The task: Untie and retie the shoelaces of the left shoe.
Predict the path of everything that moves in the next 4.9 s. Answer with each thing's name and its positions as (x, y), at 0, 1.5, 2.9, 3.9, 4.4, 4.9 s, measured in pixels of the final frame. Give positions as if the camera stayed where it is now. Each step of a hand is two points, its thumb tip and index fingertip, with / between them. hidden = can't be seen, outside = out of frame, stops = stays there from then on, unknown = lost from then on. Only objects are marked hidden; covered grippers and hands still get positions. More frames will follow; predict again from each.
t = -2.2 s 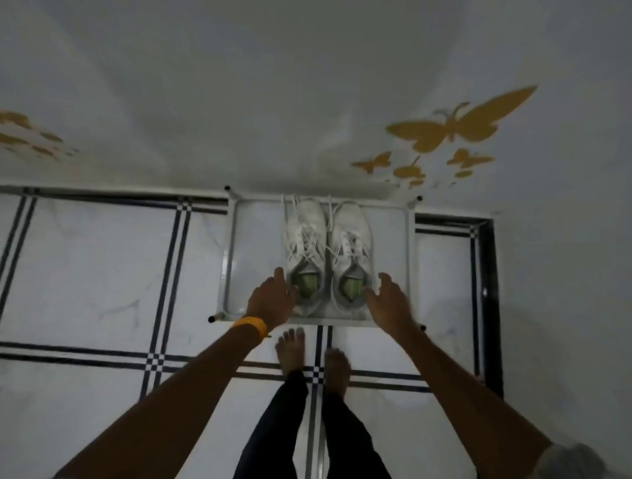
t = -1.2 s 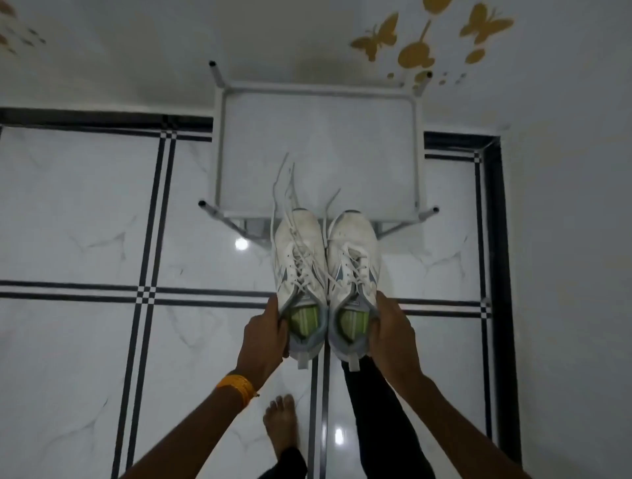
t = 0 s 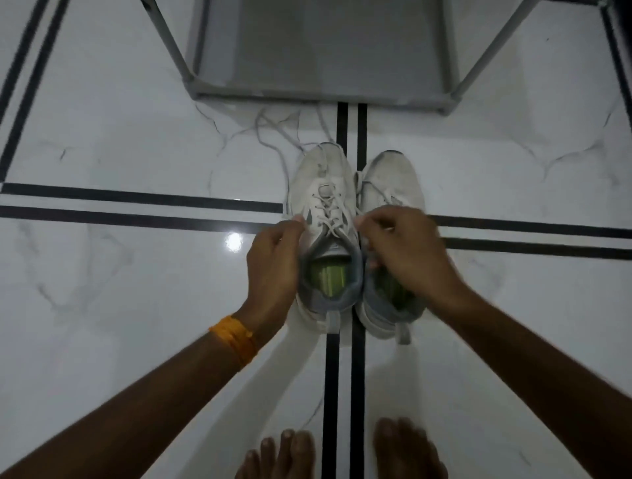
white sneaker with green insole: (326, 235) (335, 260) (336, 259) (336, 260) (335, 250) (335, 244)
left hand: (298, 218)/(310, 224) (375, 191)/(369, 185) (381, 163)/(370, 116) (357, 153)/(356, 157) (293, 160)/(301, 164) (304, 214)/(310, 200)
right hand: (360, 218)/(361, 235) (393, 118)/(365, 154) (375, 106)/(354, 134) (355, 173)/(363, 136) (440, 170)/(461, 170) (418, 206)/(420, 203)

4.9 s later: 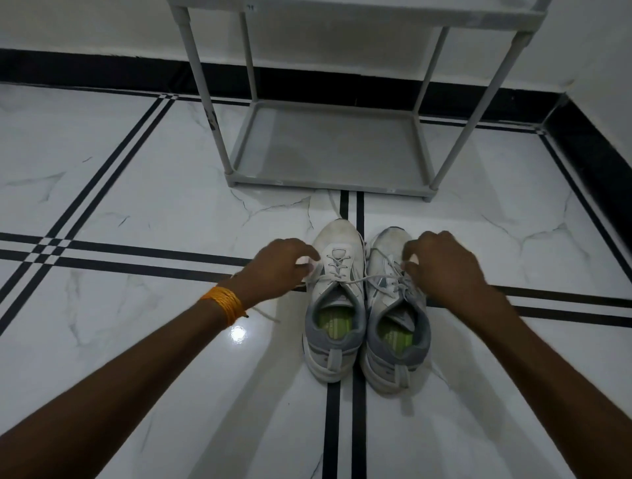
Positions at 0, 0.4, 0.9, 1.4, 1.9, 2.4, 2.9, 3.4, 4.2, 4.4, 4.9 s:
left hand: (310, 265)/(315, 255) (315, 280)/(315, 281) (307, 277)/(303, 283) (332, 237)/(341, 245) (350, 257)/(334, 244) (352, 255)/(345, 255) (347, 254)/(335, 257) (344, 245)/(337, 253) (314, 256)/(303, 266) (312, 245)/(301, 256) (303, 257)/(296, 266)
right hand: (404, 259)/(407, 259) (365, 283)/(363, 291) (366, 281)/(377, 294) (354, 251)/(345, 243) (352, 262)/(346, 244) (351, 264)/(351, 245) (347, 267)/(343, 264) (342, 267)/(347, 244) (392, 277)/(395, 288) (384, 261)/(387, 274) (382, 274)/(386, 281)

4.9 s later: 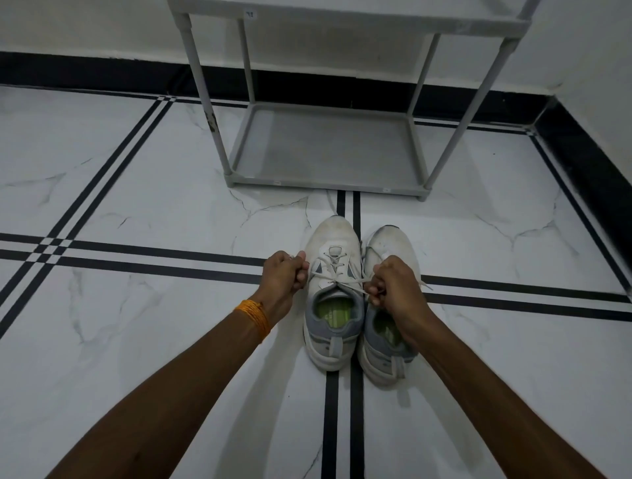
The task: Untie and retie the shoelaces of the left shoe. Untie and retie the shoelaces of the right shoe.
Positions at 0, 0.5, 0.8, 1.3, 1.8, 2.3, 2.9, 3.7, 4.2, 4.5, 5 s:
white sneaker with green insole: (334, 290) (335, 297) (331, 291) (330, 290) (326, 294) (315, 289) (331, 272) stops
white sneaker with green insole: (389, 306) (389, 306) (389, 306) (389, 306) (389, 306) (389, 306) (401, 296) (413, 290) (413, 291) (409, 296) (410, 296)
left hand: (302, 255)/(295, 263) (329, 267)/(344, 251) (332, 271)/(327, 267) (327, 253)/(319, 272) (323, 262)/(309, 276) (304, 258)/(293, 273) (377, 283)/(367, 297) (373, 252)/(371, 247) (374, 274)/(369, 268) (374, 286)/(374, 280) (386, 283)/(375, 291)
right hand: (378, 270)/(382, 277) (359, 254)/(367, 228) (356, 289)/(352, 286) (352, 287)/(348, 280) (356, 298)/(354, 290) (342, 287)/(338, 278) (397, 298)/(403, 293) (425, 270)/(420, 275) (419, 284)/(409, 268) (406, 286)/(405, 289) (413, 289)/(415, 285)

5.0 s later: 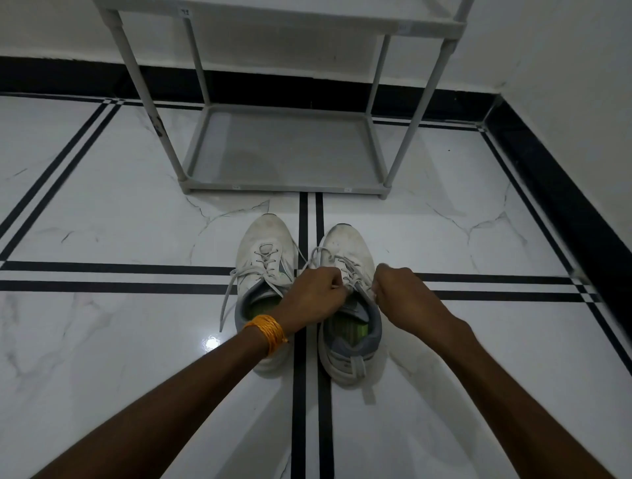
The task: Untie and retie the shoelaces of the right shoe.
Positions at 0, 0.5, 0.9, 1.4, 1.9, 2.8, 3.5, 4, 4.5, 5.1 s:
left hand: (347, 284)/(337, 293) (339, 294)/(327, 293) (355, 212)/(319, 234) (380, 234)/(365, 221) (365, 189)/(364, 209) (366, 212)/(366, 222) (272, 242)/(272, 233) (331, 283)/(329, 287) (329, 277)/(329, 285) (311, 284)/(310, 283)
right hand: (374, 287)/(376, 284) (350, 297)/(379, 298) (375, 257)/(405, 262) (362, 174)/(364, 188) (378, 186)/(377, 195) (391, 197)/(387, 192) (414, 292)/(420, 294) (366, 300)/(366, 294) (388, 280)/(380, 283) (388, 300)/(376, 304)

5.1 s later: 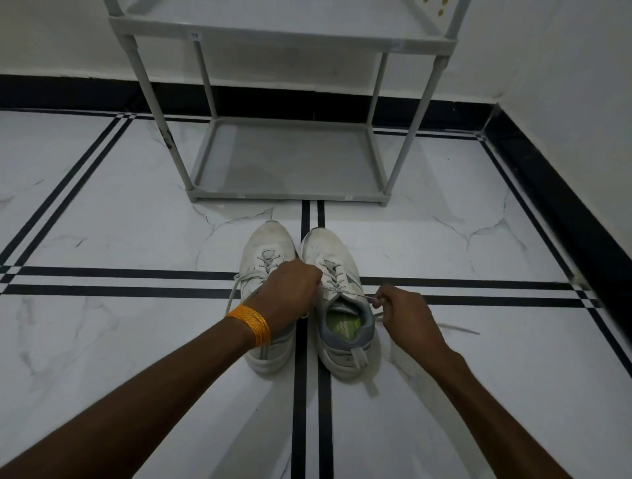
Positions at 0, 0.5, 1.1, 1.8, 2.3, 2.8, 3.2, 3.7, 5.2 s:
left hand: (311, 287)/(311, 287) (333, 251)/(337, 270) (343, 265)/(348, 260) (346, 268)/(342, 269) (342, 273)/(330, 274) (339, 273)/(335, 273) (345, 267)/(337, 269) (304, 253)/(298, 258) (303, 246)/(294, 245)
right hand: (387, 304)/(375, 307) (365, 254)/(350, 256) (351, 263)/(341, 259) (351, 275)/(353, 267) (347, 266)/(348, 260) (344, 283)/(340, 280) (345, 285)/(350, 268) (370, 282)/(377, 290) (382, 291)/(393, 291)

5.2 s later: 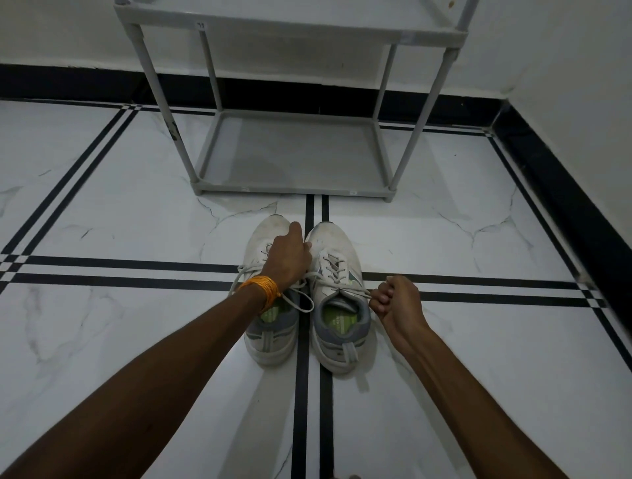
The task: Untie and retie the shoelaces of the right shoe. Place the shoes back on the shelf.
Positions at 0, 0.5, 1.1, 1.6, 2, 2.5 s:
white sneaker with green insole: (273, 301) (273, 301) (273, 282) (270, 164) outside outside
white sneaker with green insole: (337, 295) (337, 295) (330, 287) (348, 185) outside outside
left hand: (307, 241)/(298, 239) (315, 239)/(304, 241) (259, 297)/(253, 288) (242, 191)/(244, 171) outside outside
right hand: (385, 287)/(396, 287) (383, 285)/(390, 286) (346, 297)/(346, 279) (384, 206)/(369, 197) outside outside

